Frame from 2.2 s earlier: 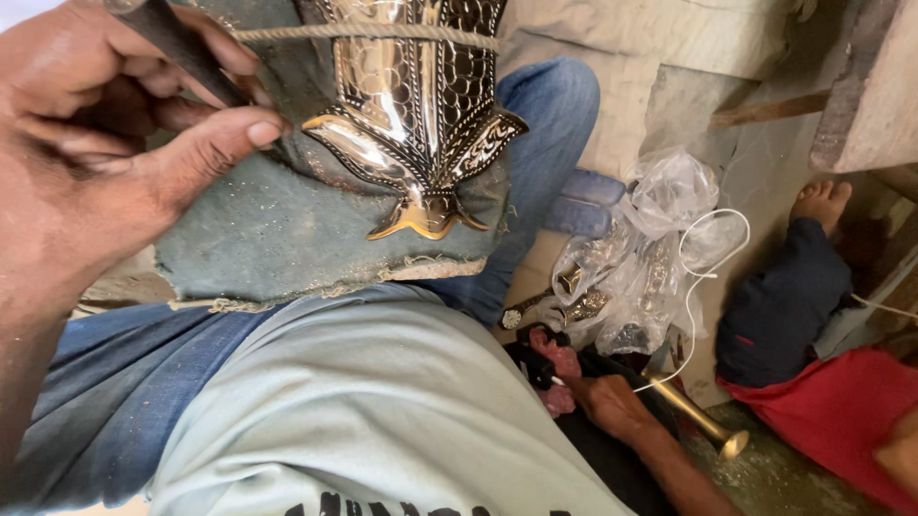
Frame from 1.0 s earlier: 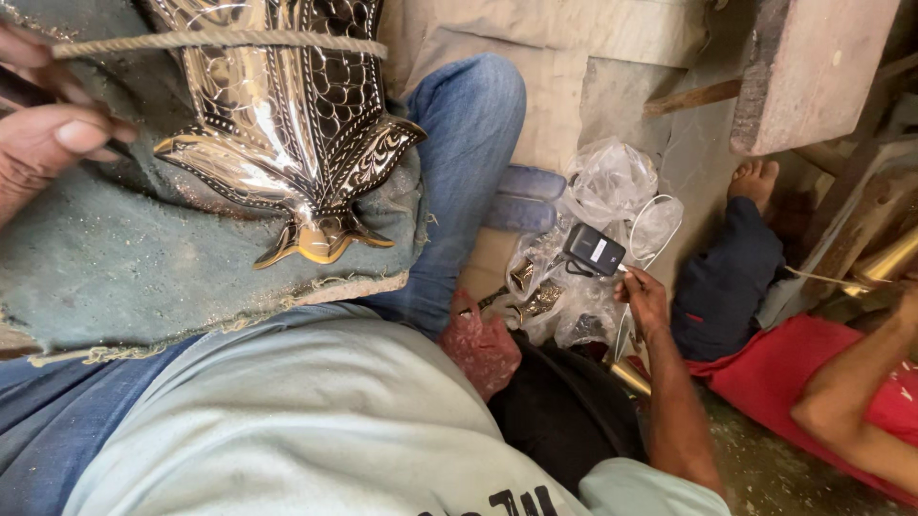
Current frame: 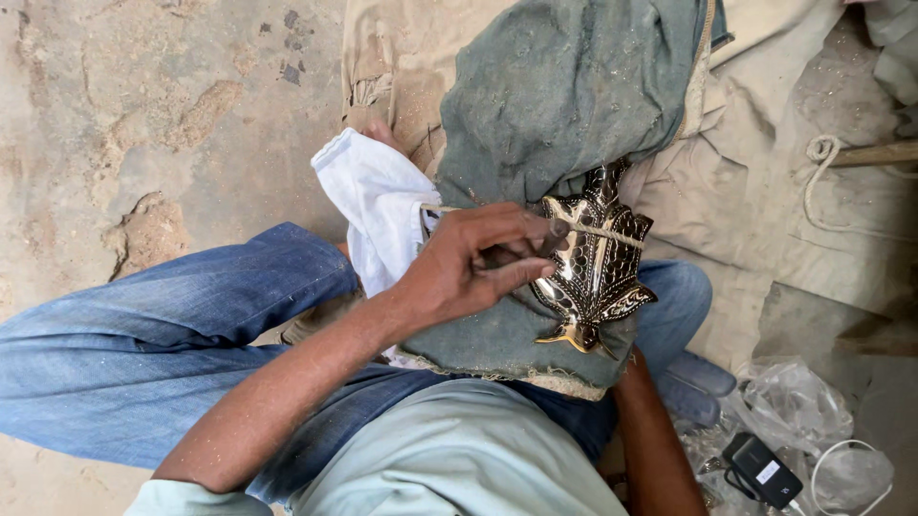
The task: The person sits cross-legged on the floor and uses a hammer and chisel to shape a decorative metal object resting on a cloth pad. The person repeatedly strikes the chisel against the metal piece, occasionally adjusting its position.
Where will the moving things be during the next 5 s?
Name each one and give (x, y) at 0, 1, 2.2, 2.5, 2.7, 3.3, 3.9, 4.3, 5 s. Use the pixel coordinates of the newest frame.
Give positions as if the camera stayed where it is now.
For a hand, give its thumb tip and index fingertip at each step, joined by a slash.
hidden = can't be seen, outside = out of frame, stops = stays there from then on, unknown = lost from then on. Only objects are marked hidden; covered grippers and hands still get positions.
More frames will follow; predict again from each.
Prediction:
dark metal chisel: (548, 239) (577, 268) (567, 278) (571, 280) (580, 277) stops
wooden mallet stick: hidden (859, 367) (755, 367) (866, 386) (911, 403) (811, 346) (764, 355) (794, 351) (751, 356)
left hand: (547, 275)/(554, 235) (562, 295)/(608, 255) (556, 295)/(601, 259) (557, 296)/(604, 259) (556, 294)/(602, 258) (554, 293)/(600, 256) (561, 292)/(610, 250) stops
right hand: (580, 288)/(585, 269) (731, 423)/(784, 389) (773, 433)/(803, 374) (740, 406)/(778, 365) (776, 422)/(808, 401) (763, 406)/(787, 371) (766, 421)/(794, 394) (790, 406)/(815, 408) (757, 418)/(781, 396)

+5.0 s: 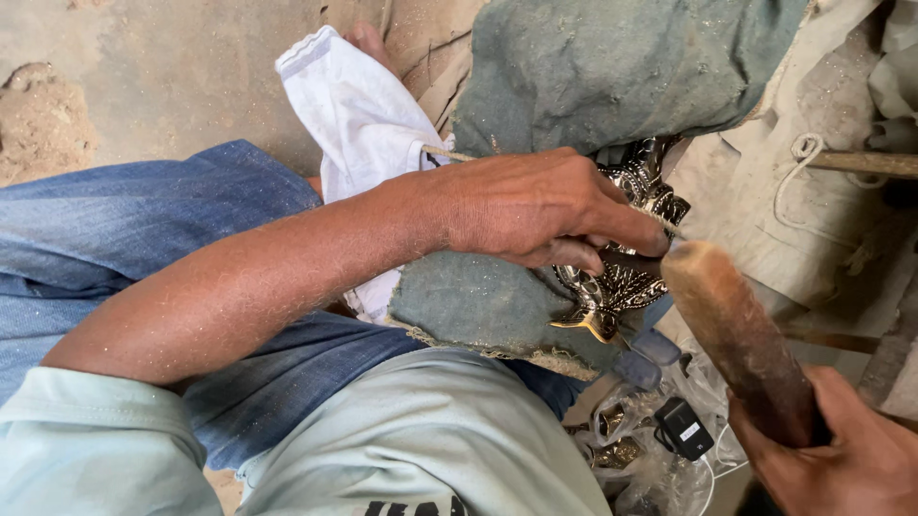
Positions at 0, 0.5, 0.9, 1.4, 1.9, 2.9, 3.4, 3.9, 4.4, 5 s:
dark metal chisel: (628, 259) (636, 251) (638, 245) (650, 254) (655, 255) (654, 241) (654, 245) (658, 240) (653, 265) (637, 196)
wooden mallet stick: (743, 344) (843, 419) (842, 414) (857, 355) (841, 384) (826, 313) (858, 371) (842, 385) (765, 315) (798, 441)
left hand: (600, 280)/(666, 237) (602, 271)/(668, 230) (611, 271)/(675, 227) (616, 277)/(678, 237) (624, 282)/(683, 239) (622, 268)/(686, 222) (621, 273)/(684, 228) (626, 269)/(688, 224) (628, 292)/(679, 251) (616, 244)/(659, 176)
right hand: (739, 402)/(766, 383) (773, 391)/(783, 404) (773, 393)/(798, 379) (814, 369)/(824, 357) (755, 372)/(792, 350) (783, 365)/(797, 346) (786, 377)/(821, 351) (777, 362)/(826, 332) (666, 300)/(699, 266) (692, 364)/(764, 359)

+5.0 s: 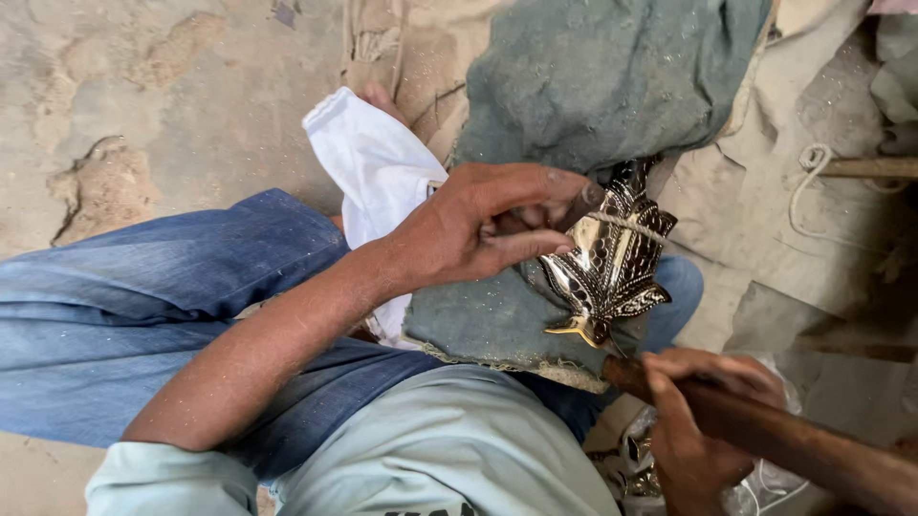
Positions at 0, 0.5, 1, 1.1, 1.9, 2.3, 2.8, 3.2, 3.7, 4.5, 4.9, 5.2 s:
dark metal chisel: (574, 212) (554, 251) (549, 252) (552, 252) (549, 255) (543, 258) (541, 261) (538, 259) (538, 255) (531, 254) stops
wooden mallet stick: (775, 437) (784, 405) (750, 264) (823, 228) (815, 240) (727, 279) (726, 280) (733, 276) (812, 231) (717, 276) (746, 266) (788, 248)
left hand: (563, 257)/(589, 192) (544, 285)/(564, 231) (537, 280)/(558, 226) (538, 280)/(557, 227) (536, 282)/(557, 229) (535, 283)/(555, 230) (532, 283)/(552, 235) (531, 280)/(549, 231) stops
right hand: (666, 371)/(730, 357) (736, 377)/(791, 343) (773, 346)/(795, 291) (771, 345)/(791, 287) (766, 347)/(781, 280) (786, 341)/(793, 283) (796, 342)/(806, 287) (806, 342)/(811, 285) (807, 338)/(811, 276) (795, 325)/(798, 261) (796, 316)/(803, 274) (805, 307)/(814, 294)

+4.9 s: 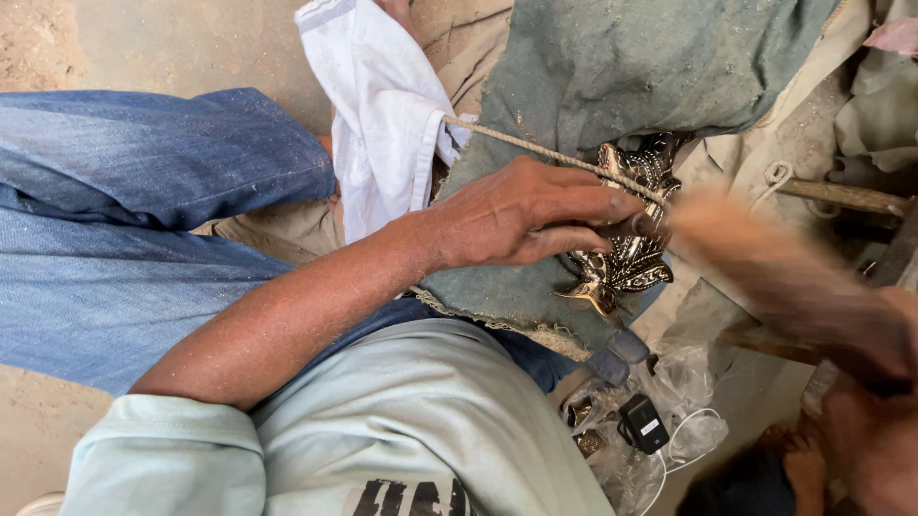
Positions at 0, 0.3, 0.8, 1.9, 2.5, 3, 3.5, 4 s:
dark metal chisel: (622, 228) (620, 225) (627, 227) (619, 196) (628, 208) (623, 210) (626, 214) (618, 214)
wooden mallet stick: (789, 287) (831, 278) (792, 287) (906, 256) (801, 270) (898, 243) (914, 301) (908, 275)
left hand: (603, 254)/(641, 205) (604, 253)/(643, 205) (605, 253)/(645, 205) (606, 232)/(639, 169) (606, 238)/(644, 180) (604, 240)/(645, 184) (605, 242)/(642, 190) (599, 241)/(632, 193)
right hand: (826, 344)/(844, 307) (832, 337)/(841, 327) (831, 336)/(846, 322) (853, 343)/(867, 339) (848, 338)/(864, 315) (836, 338)/(853, 300) (845, 345)/(859, 291) (856, 333)/(868, 296)

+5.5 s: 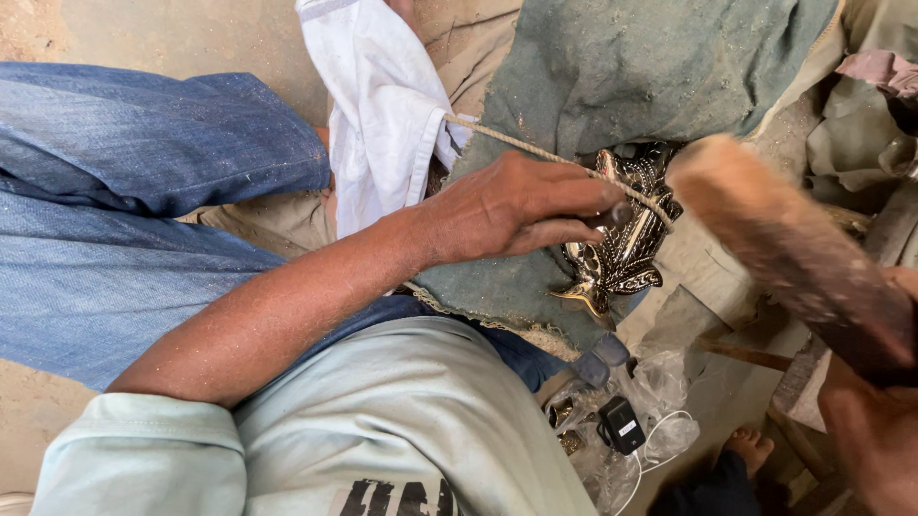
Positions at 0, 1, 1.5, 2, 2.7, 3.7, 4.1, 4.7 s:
dark metal chisel: (607, 218) (610, 224) (626, 221) (626, 220) (631, 233) (625, 199) (638, 193) (661, 219)
wooden mallet stick: (796, 258) (837, 280) (903, 352) (848, 322) (776, 282) (796, 196) (765, 204) (818, 220)
left hand: (597, 243)/(629, 194) (599, 249)/(633, 205) (606, 250)/(639, 201) (612, 255)/(639, 199) (614, 264)/(647, 217) (617, 232)/(632, 171) (622, 233)/(638, 180) (648, 256)/(673, 201)
right hand: (838, 343)/(854, 339) (835, 338)/(844, 350) (842, 337)/(850, 359) (850, 352)/(853, 365) (821, 370)/(837, 318) (829, 304)/(842, 264) (848, 296)/(844, 249) (827, 305)/(852, 251)

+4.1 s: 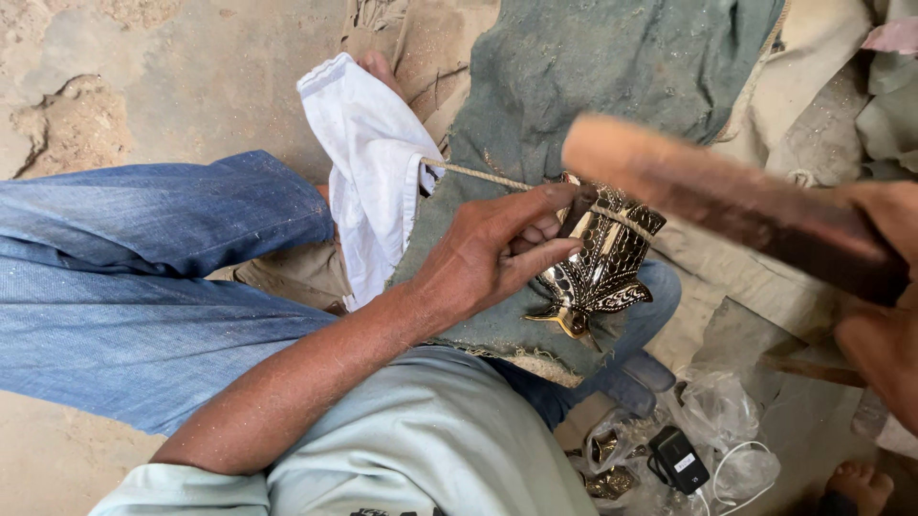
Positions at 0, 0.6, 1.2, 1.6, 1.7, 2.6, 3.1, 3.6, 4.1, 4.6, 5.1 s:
dark metal chisel: (575, 212) (605, 234) (583, 224) (579, 233) (583, 232) (577, 239) (585, 242) (543, 199) (542, 197) (536, 199) (535, 194)
wooden mallet stick: (739, 204) (797, 213) (865, 202) (780, 245) (861, 241) (866, 302) (868, 338) (774, 233) (697, 146) (765, 117) (850, 80)
left hand: (569, 251)/(572, 201) (600, 271)/(613, 215) (568, 262)/(590, 197) (566, 266)/(593, 206) (566, 266)/(593, 210) (560, 268)/(596, 211) (565, 271)/(601, 217) (552, 234)/(540, 199) (549, 234)/(535, 196) (546, 231)/(544, 180) (546, 231)/(533, 188)
right hand: (846, 290)/(832, 240) (826, 302)/(840, 240) (794, 318)/(806, 266) (785, 342)/(813, 278) (777, 350)/(813, 285) (805, 364)/(823, 300) (804, 368)/(824, 313) (819, 336)/(837, 287) (825, 318)/(840, 275) unknown

